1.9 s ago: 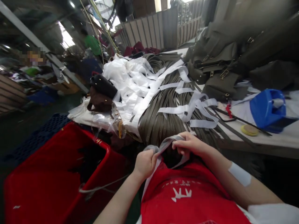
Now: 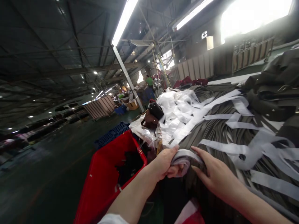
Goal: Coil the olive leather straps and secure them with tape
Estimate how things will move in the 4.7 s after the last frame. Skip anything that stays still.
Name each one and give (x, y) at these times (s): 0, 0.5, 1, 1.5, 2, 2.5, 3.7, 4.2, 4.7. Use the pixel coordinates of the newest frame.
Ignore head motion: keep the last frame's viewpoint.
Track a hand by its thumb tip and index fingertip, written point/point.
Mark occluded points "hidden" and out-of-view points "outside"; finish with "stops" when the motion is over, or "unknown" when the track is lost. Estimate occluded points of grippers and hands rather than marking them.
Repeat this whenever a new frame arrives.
olive strap coiled with white wrapping: (183, 162) (174, 145) (183, 160) (191, 151) (210, 162) outside outside outside outside
left hand: (175, 143)/(180, 167) (183, 153)/(178, 154) (175, 142)/(181, 161) (188, 145)/(197, 143) (211, 176)/(218, 171) (234, 205)/(242, 207) (234, 209)/(241, 218) (236, 210)/(241, 217) unknown
right hand: (196, 164)/(191, 150) (201, 167)/(197, 172) (204, 168)/(201, 160) (194, 168)/(194, 177) (219, 158)/(218, 171) (235, 219)/(236, 220) unknown

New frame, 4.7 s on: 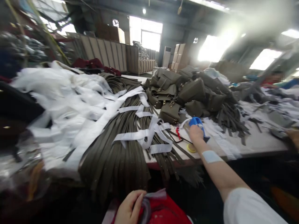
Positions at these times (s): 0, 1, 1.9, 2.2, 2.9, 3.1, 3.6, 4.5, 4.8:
olive strap coiled with white wrapping: (144, 210) (140, 213) (141, 208) (138, 211) (138, 212) (136, 219) (135, 207) (133, 217) (133, 216)
right hand: (188, 131)/(191, 129) (170, 136)/(169, 134) (178, 133)/(180, 133) (186, 126)/(186, 125) (145, 203)/(150, 205) (132, 193)/(138, 193) (131, 132)/(134, 131) (141, 223)/(133, 206) (140, 205)/(137, 214)

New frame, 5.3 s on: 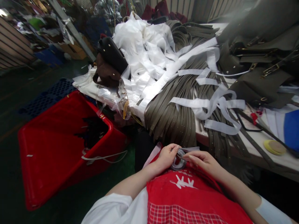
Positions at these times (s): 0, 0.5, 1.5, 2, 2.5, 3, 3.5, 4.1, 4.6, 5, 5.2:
olive strap coiled with white wrapping: (178, 160) (178, 160) (179, 160) (184, 164) (185, 164) (186, 165) (185, 163) (188, 163) (190, 165) (180, 154) (183, 152)
left hand: (178, 147)/(181, 149) (179, 147)/(180, 149) (179, 147)/(182, 149) (185, 153)/(185, 158) (185, 153)/(188, 156) (186, 153)/(186, 158) (185, 155)/(183, 153) (191, 163)/(190, 167) (192, 165)/(191, 169) (185, 147)/(186, 143) (189, 143)/(188, 141)
right hand: (188, 156)/(183, 159) outside (187, 163)/(182, 161) (182, 144)/(183, 151) (182, 150)/(186, 155) (189, 149)/(188, 153) (185, 150)/(186, 153) (188, 157)/(189, 159) (189, 159)/(191, 159) (192, 155)/(179, 147) (194, 153)/(182, 143)

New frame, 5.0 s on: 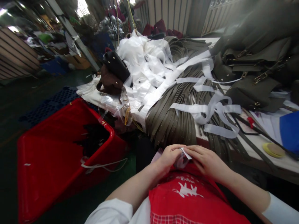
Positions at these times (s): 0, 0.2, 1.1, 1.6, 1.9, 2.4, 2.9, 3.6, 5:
olive strap coiled with white wrapping: (182, 158) (184, 156) hidden hidden (192, 147) (183, 143) (184, 144) (192, 144) (190, 139)
piece of clear tape: hidden hidden outside outside outside (205, 145) (187, 145) hidden hidden
right hand: (193, 159)/(181, 151) (196, 157)/(183, 147) outside outside outside (210, 145)/(208, 150) (188, 146)/(191, 152) (190, 146)/(191, 149) (196, 145)/(187, 144)

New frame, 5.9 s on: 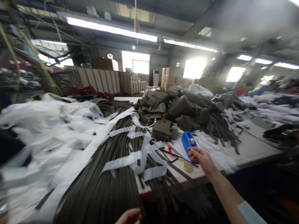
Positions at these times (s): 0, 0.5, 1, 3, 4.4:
translucent white wrapping strip: (155, 157) (155, 157) (155, 157) (141, 207) hidden
right hand: (193, 149)/(192, 150) (153, 204)/(153, 206) (187, 169)/(189, 163) (152, 157)/(147, 158) (138, 187)/(132, 184)

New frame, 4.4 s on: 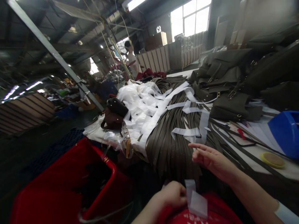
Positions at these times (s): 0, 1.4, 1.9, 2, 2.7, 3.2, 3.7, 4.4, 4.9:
translucent white wrapping strip: hidden (215, 163) (199, 162) (185, 169) (176, 171) (174, 171) (165, 177) (163, 177) (167, 174)
flat olive leather strap: hidden hidden hidden hidden hidden hidden (194, 161) (194, 169) (222, 168)
right hand: (197, 148)/(190, 145) (218, 136)/(223, 139) (191, 177)/(191, 179) (191, 182)/(191, 179) (179, 177)/(182, 184) (179, 177)/(179, 182) (192, 167)/(198, 174) (190, 173)/(199, 179) outside

